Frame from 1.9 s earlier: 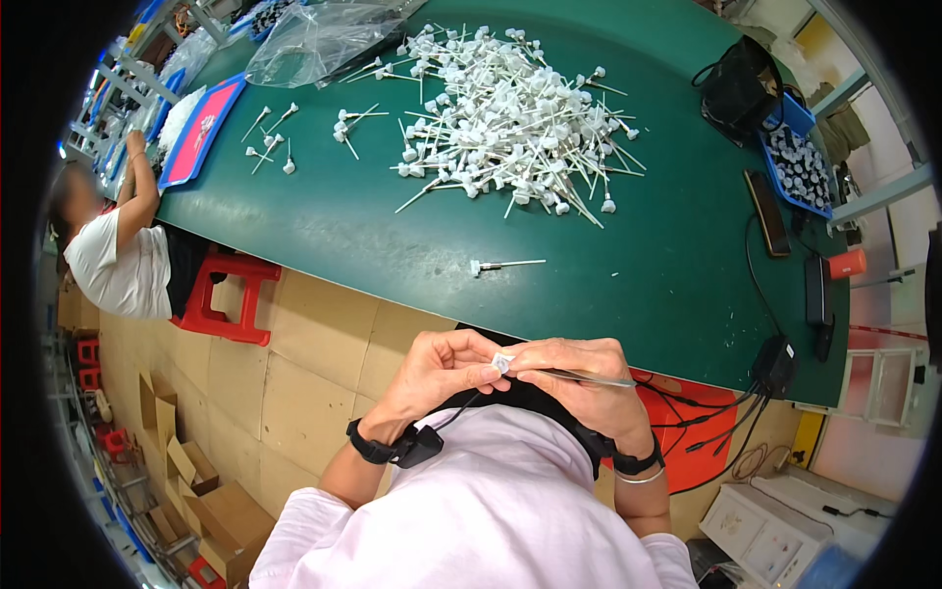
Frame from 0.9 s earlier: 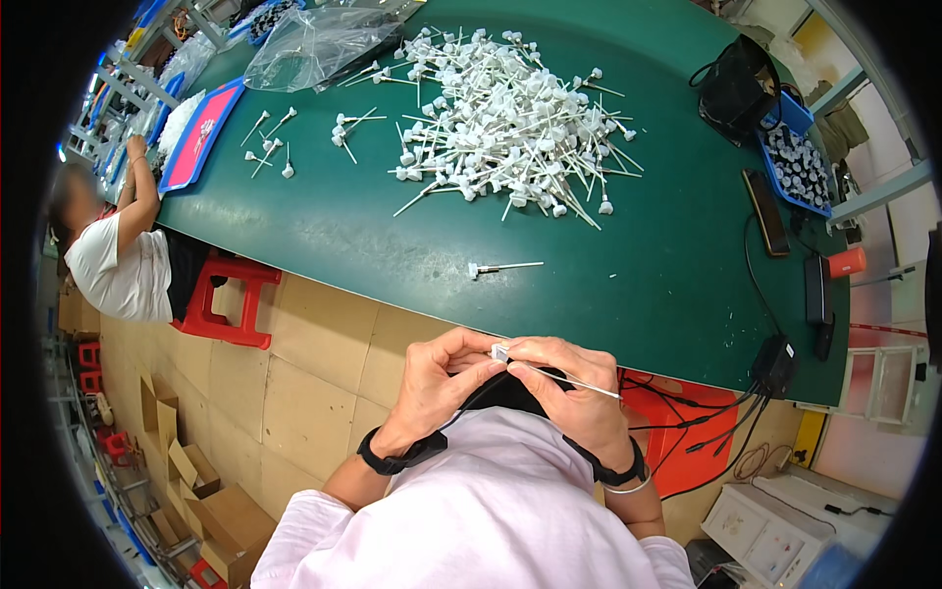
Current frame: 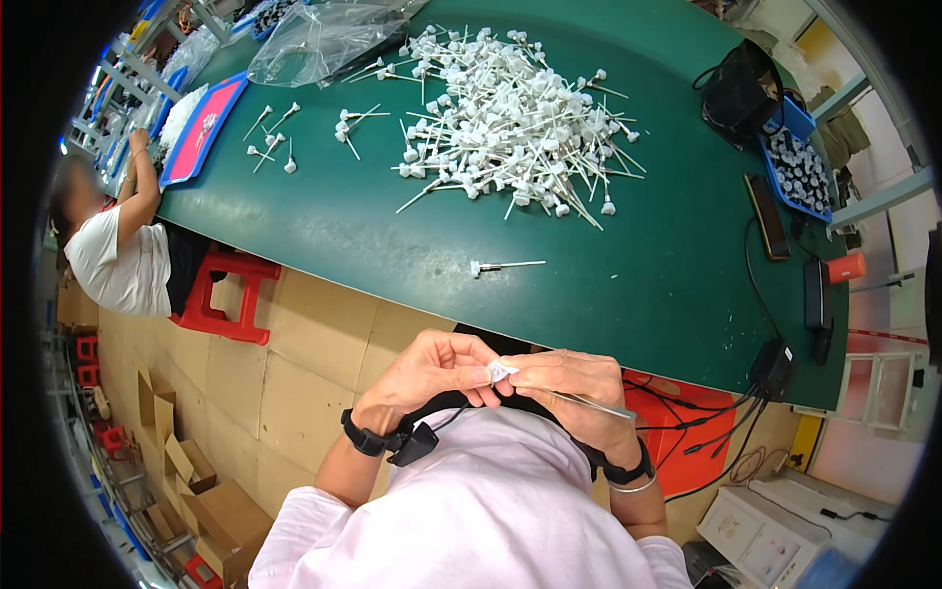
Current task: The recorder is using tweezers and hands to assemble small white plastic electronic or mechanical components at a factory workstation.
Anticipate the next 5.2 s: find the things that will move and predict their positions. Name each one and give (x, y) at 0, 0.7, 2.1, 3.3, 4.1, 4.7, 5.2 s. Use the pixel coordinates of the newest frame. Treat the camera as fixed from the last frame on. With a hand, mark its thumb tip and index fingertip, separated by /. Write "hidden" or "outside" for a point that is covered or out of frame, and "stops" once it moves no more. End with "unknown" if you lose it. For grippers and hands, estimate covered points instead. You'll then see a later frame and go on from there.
metal tweezers with white tips: (577, 399) (578, 383) (575, 383) (570, 380) (556, 384) (578, 359) (568, 357)
white plastic component with stem: (496, 371) (502, 366) (501, 361) (494, 354) (492, 350) (481, 341) (476, 336)
left hand: (490, 372)/(501, 372) (496, 372)/(505, 362) (496, 371)/(500, 355) (489, 361)/(495, 346) (491, 362)/(495, 343) (481, 352)/(485, 332) (475, 346)/(479, 326)
right hand: (517, 390)/(513, 377) (522, 382)/(519, 365) (519, 379)/(517, 360) (514, 371)/(514, 352) (505, 370)/(508, 350) (527, 358)/(528, 337) (518, 353)/(518, 332)

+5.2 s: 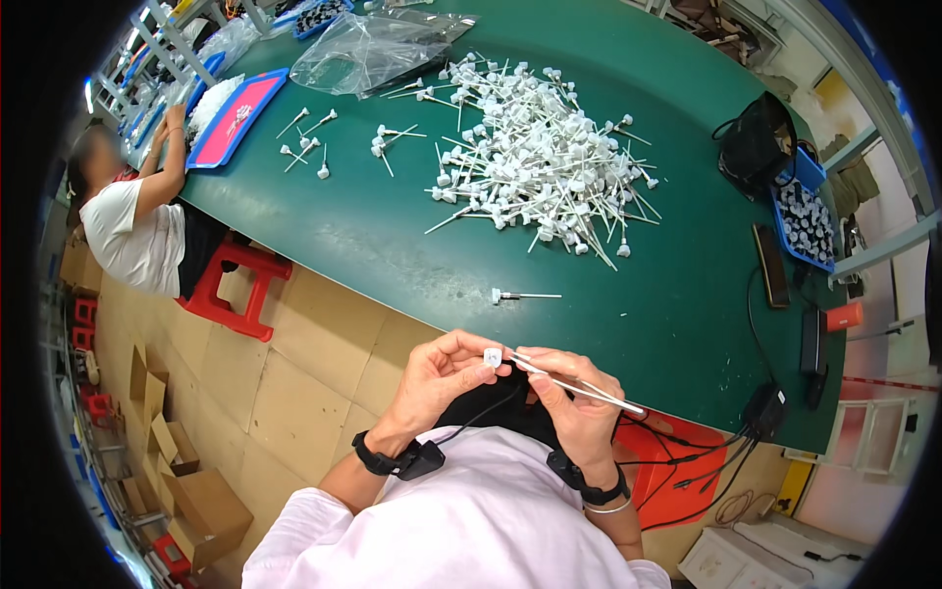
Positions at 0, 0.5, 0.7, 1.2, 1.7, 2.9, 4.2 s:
metal tweezers with white tips: (577, 384) (553, 407) (546, 414) (547, 423) (548, 416) (546, 423) (567, 401)
right hand: (531, 377)/(533, 358) (502, 390)/(510, 369) (501, 391)/(510, 370) (508, 390)/(515, 374) (503, 385)/(513, 368) (503, 389)/(516, 369) (513, 379)/(521, 364)

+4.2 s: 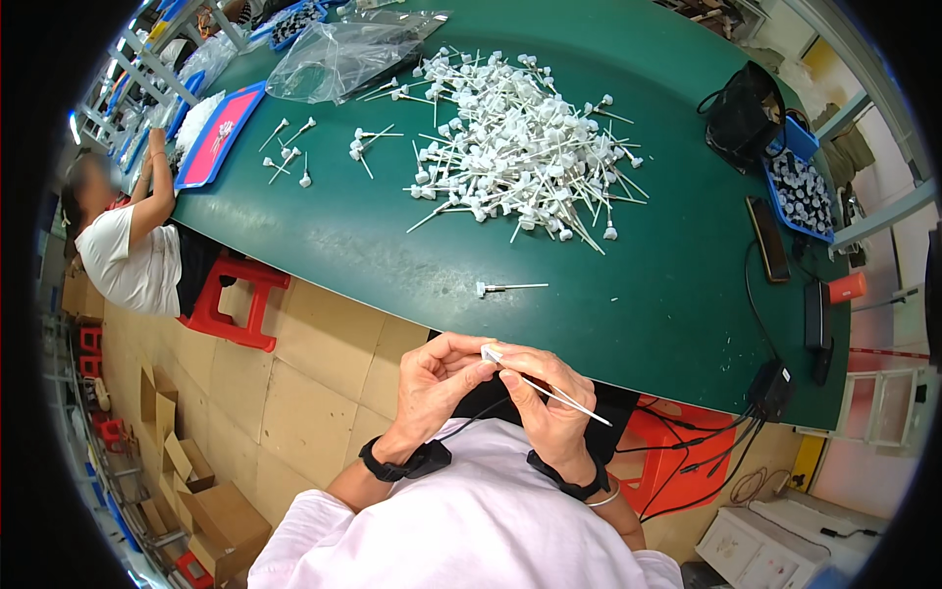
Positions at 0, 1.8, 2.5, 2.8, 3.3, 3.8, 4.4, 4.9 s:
metal tweezers with white tips: (555, 393) (556, 393) (555, 391) (551, 390) (600, 370) (600, 342) (503, 316) (488, 348)
white plastic component with stem: (490, 353) (491, 353) (492, 358) (490, 362) (485, 356) (460, 334) (416, 323) (426, 320)
white plastic component with stem: (492, 289) (492, 289) (492, 289) (492, 289) (492, 289) (492, 289) (485, 295) (446, 320)
left hand: (487, 368)/(489, 341) (488, 367)/(490, 343) (487, 368)/(490, 345) (489, 372)/(492, 349) (482, 368)/(488, 346) (465, 342)/(462, 323) (422, 329)/(430, 310) (441, 334)/(441, 303)
right hand: (499, 374)/(505, 359) (503, 374)/(507, 356) (503, 373)/(506, 359) (501, 377)/(505, 362) (552, 359)/(556, 341) (577, 323)/(576, 313) (509, 300)/(499, 292) (459, 327)/(458, 312)

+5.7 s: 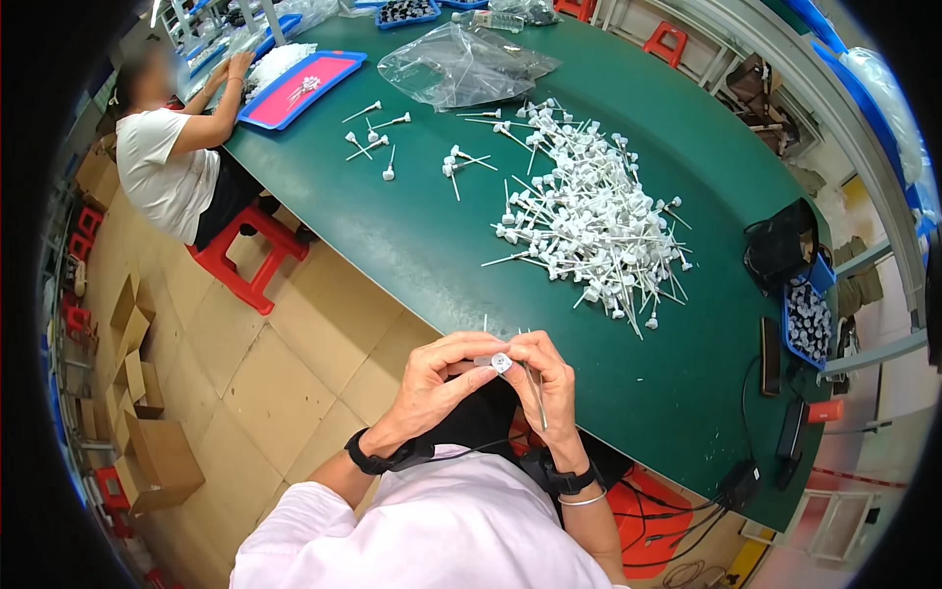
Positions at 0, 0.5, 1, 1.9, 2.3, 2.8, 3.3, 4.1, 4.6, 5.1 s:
metal tweezers with white tips: (534, 387) (530, 382) (569, 365) (645, 400) (651, 411) (655, 425) (614, 427) (619, 429) stops
white plastic component with stem: (483, 359) (473, 356) (385, 208) (410, 207) stops
white plastic component with stem: (500, 362) (496, 357) (394, 212) (402, 212) stops
white plastic component with stem: (518, 256) (518, 256) (518, 256) (516, 241) (537, 270) (558, 371) (562, 385) (562, 391) stops
left hand: (490, 374)/(501, 349) (491, 368)/(495, 349) (399, 218)/(394, 201) (515, 252)/(512, 251) (530, 281)/(529, 279) (550, 378)/(558, 371) (556, 399)/(569, 376) (556, 400)/(563, 383) stops
right hand: (500, 364)/(500, 348) (497, 362)/(495, 345) (539, 354)/(548, 346) (633, 384)/(628, 379) (631, 396)/(639, 398) (634, 409)/(636, 402) (582, 406)/(586, 394) (593, 408)/(595, 397) (590, 411)/(591, 399) (598, 410)/(595, 399)

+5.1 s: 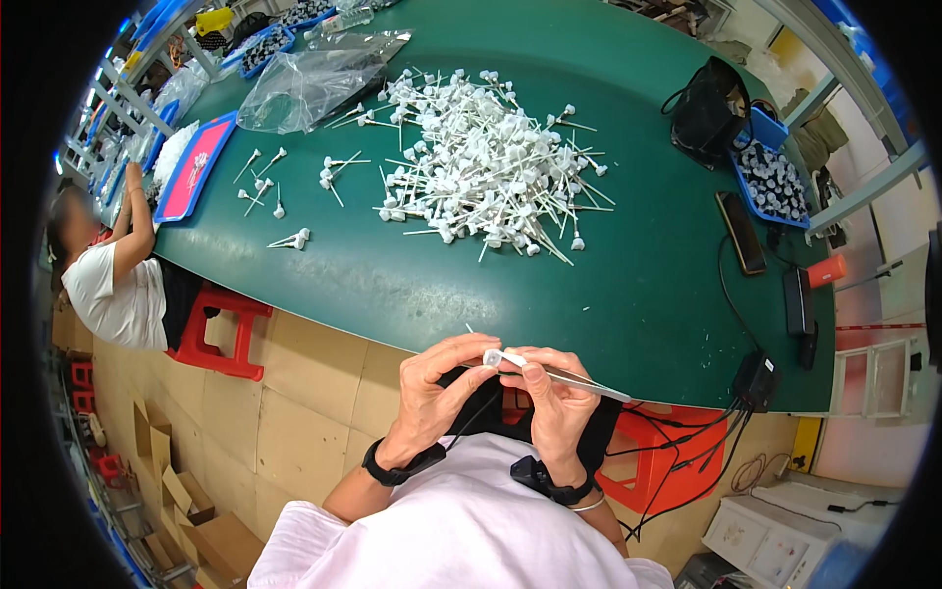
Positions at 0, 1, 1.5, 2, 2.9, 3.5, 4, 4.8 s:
metal tweezers with white tips: (567, 377) (561, 390) (566, 398) (546, 396) (565, 399) (557, 403) (560, 388) (563, 383)
white plastic component with stem: (492, 358) (490, 363) (490, 379) (492, 396) (500, 362) (499, 363) (496, 362) hidden
left hand: (490, 369)/(491, 348) (486, 375)/(493, 356) (484, 387)/(494, 374) (488, 400)/(498, 391) (496, 375)/(502, 353) stops
right hand: (528, 364)/(525, 352) (515, 379)/(516, 365) (514, 400)/(512, 383) (515, 413)/(504, 398) (517, 381)/(525, 364) (510, 379)/(515, 364) (515, 375)/(516, 356) (514, 371)/(516, 355)

